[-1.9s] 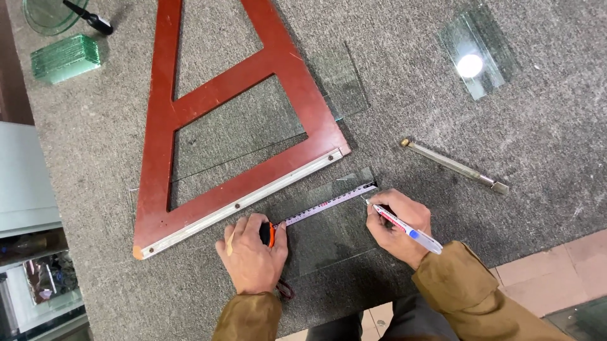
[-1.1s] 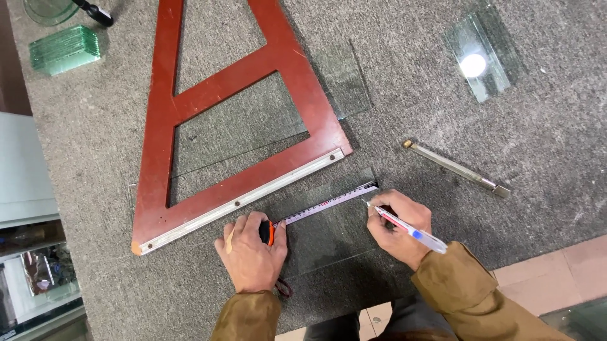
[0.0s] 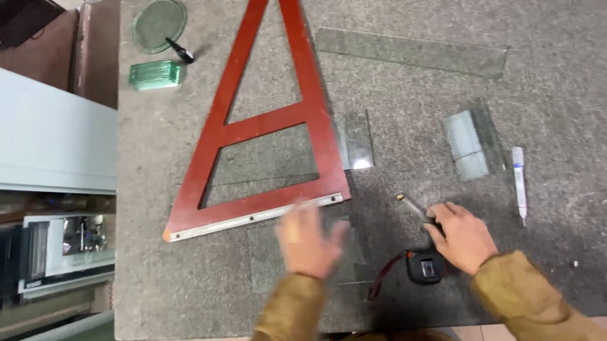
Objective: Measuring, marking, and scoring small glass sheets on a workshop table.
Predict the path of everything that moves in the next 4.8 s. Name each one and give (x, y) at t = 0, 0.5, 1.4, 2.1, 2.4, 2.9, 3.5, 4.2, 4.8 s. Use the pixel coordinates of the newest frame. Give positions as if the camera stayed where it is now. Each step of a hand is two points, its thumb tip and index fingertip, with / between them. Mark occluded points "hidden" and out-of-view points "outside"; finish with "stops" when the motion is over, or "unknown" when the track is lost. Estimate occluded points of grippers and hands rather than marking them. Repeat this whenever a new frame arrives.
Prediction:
red triangular set square: (265, 124) (260, 125) (268, 200) (265, 190) stops
black and orange tape measure: (426, 266) (425, 265) (451, 251) stops
brass-capped glass cutter: (427, 218) (410, 248) (379, 304) (373, 298) stops
left hand: (344, 226)/(320, 206) (276, 222)/(246, 198) (281, 311)/(263, 276) (291, 299)/(284, 263) (292, 299)/(285, 262) (295, 305)/(292, 241) (293, 306)/(295, 240) (300, 299)/(296, 256) (302, 300)/(300, 260)
right hand: (428, 228)/(432, 219) (418, 282)/(425, 245) (355, 296)/(360, 299) (351, 291)/(357, 294) stops

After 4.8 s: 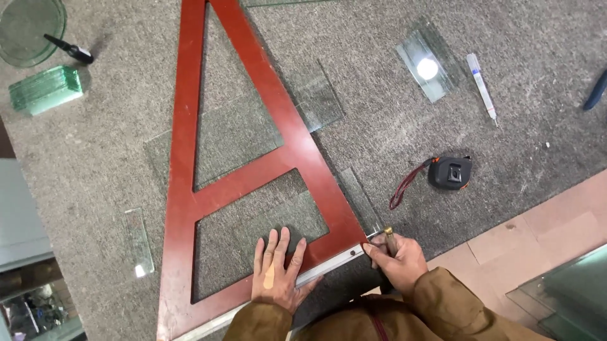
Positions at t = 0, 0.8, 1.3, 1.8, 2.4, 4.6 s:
red triangular set square: (243, 180) (232, 184) (233, 184) (234, 184) (234, 183) (202, 89)
brass-capped glass cutter: (392, 244) (438, 210) (427, 230) (372, 207) (369, 211) (526, 104)
left hand: (319, 277)/(304, 238) (322, 282)/(307, 237) (323, 281)/(307, 238) (324, 285)/(309, 239) (323, 286)/(308, 239) (265, 124)/(238, 102)
right hand: (366, 246)/(373, 251) (410, 202)/(409, 200) (401, 217)/(402, 211) (349, 197)/(352, 197) (352, 202)/(360, 205) (538, 15)/outside

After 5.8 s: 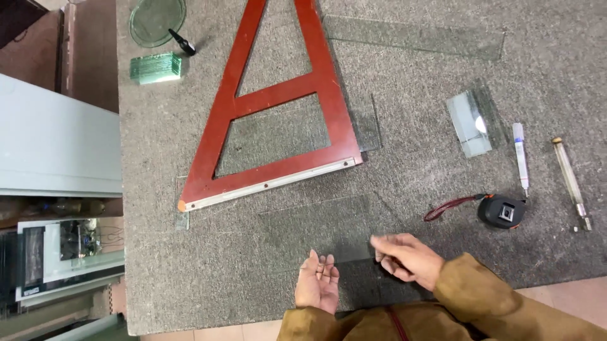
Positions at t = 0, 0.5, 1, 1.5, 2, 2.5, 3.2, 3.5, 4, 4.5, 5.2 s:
black and orange tape measure: (501, 211) (501, 211) (501, 211) (501, 211) (501, 211) (501, 211) (495, 209) (503, 221) (385, 331) outside (274, 300)
white marker pen: (521, 158) (521, 158) (521, 158) (521, 158) (521, 158) (513, 155) (508, 210) (513, 220) (414, 331) outside (416, 286)
small rectangular glass sheet: (318, 234) (316, 239) (319, 236) (319, 232) hidden hidden (334, 249) (337, 254) (336, 261) stops
narrow glass offcut strip: hidden hidden hidden (371, 221) (464, 131) hidden hidden hidden hidden hidden hidden
left hand: (312, 253)/(315, 256) (338, 234)/(357, 267) (335, 239)/(359, 268) (337, 234)/(359, 257) unknown
right hand: (373, 240)/(381, 259) (364, 248)/(378, 261) (361, 250)/(376, 270) (370, 242)/(379, 260) (455, 164)/(462, 181) (511, 164)/(532, 171) (482, 219)/(499, 188) (483, 234)/(505, 205) (389, 329)/(399, 304) outside (394, 274)/(404, 267)

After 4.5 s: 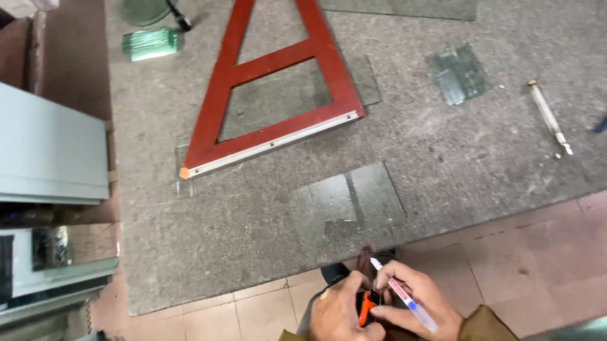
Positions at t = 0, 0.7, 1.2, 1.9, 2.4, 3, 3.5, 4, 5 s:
black and orange tape measure: (367, 307) (290, 247) (291, 247) (291, 248) (291, 250) (291, 251) (292, 252) (291, 247) (278, 206)
white marker pen: (404, 296) (426, 209) (417, 213) (460, 223) (432, 234) (431, 235) (431, 235) (462, 236) (408, 189)
left hand: (375, 319)/(366, 286) (299, 244)/(284, 250) (300, 245)/(284, 251) (306, 245)/(289, 251) (306, 245)/(289, 250) (306, 245)/(289, 249) (306, 246)/(289, 251) (306, 241)/(290, 248) (291, 202)/(278, 203)
right hand: (372, 303)/(380, 288) (404, 208)/(412, 200) (400, 209)/(401, 200) (440, 207)/(435, 196) (400, 224)/(400, 221) (399, 223)/(400, 222) (399, 223)/(400, 223) (423, 223)/(424, 221) (383, 179)/(381, 176)

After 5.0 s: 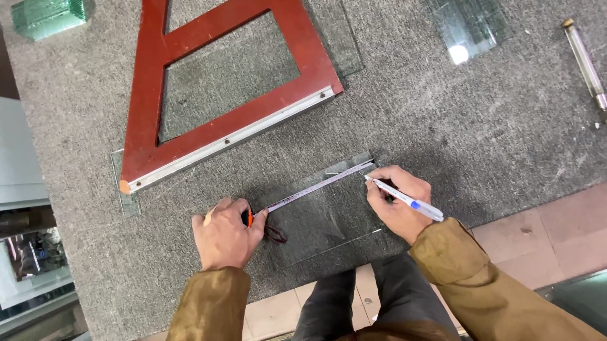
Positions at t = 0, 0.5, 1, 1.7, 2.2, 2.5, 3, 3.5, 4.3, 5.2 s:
red triangular set square: (214, 27) (214, 27) (214, 27) (214, 27) (208, 19) (216, 21) (227, 96) (249, 152) stops
black and orange tape measure: (248, 218) (247, 218) (247, 218) (422, 137) (458, 131) stops
white marker pen: (404, 198) (400, 198) (405, 197) (501, 92) (519, 91) stops
brass-capped glass cutter: (586, 68) (586, 68) (586, 68) (586, 68) (574, 64) (567, 102) (437, 184) (398, 241) (399, 234) (399, 232)
left hand: (261, 213)/(248, 214) (262, 213)/(249, 214) (262, 212)/(248, 214) (470, 131)/(418, 118) (291, 114)/(244, 84) (276, 128)/(234, 105) (290, 224)/(259, 195) (298, 273)/(272, 240) (324, 265)/(292, 233) (328, 269)/(300, 210)
right hand: (371, 182)/(369, 180) (370, 181)/(367, 181) (372, 180)/(369, 181) (493, 119)/(526, 136) (576, 77)/(584, 62) (551, 120)/(569, 101) (423, 192)/(422, 178) (379, 245)/(379, 253) (374, 239)/(379, 248) (375, 238)/(380, 241)

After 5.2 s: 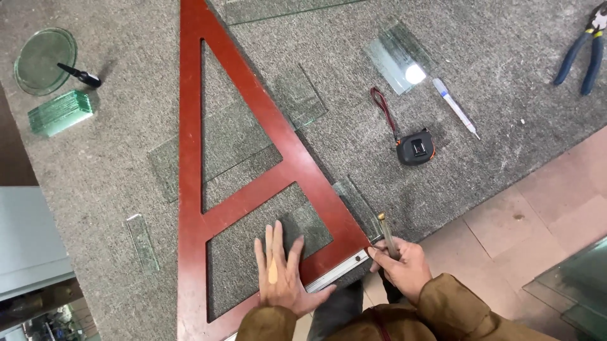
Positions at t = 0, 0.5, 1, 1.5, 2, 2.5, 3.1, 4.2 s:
brass-capped glass cutter: (390, 241) (392, 241) (391, 241) (390, 242) (389, 242) (389, 244) (457, 213) (376, 205)
left hand: (335, 287)/(301, 239) (333, 284)/(298, 225) (335, 283)/(317, 242) (333, 283)/(317, 245) (333, 284)/(317, 244) (342, 284)/(318, 240) (364, 270)/(335, 218) (368, 271)/(336, 218)
right hand: (370, 251)/(375, 253) (371, 249)/(377, 255) (371, 249)/(375, 253) (370, 249)/(376, 255) (370, 250)/(375, 257) (372, 252)/(377, 260) (434, 206)/(421, 211) (356, 199)/(360, 202)

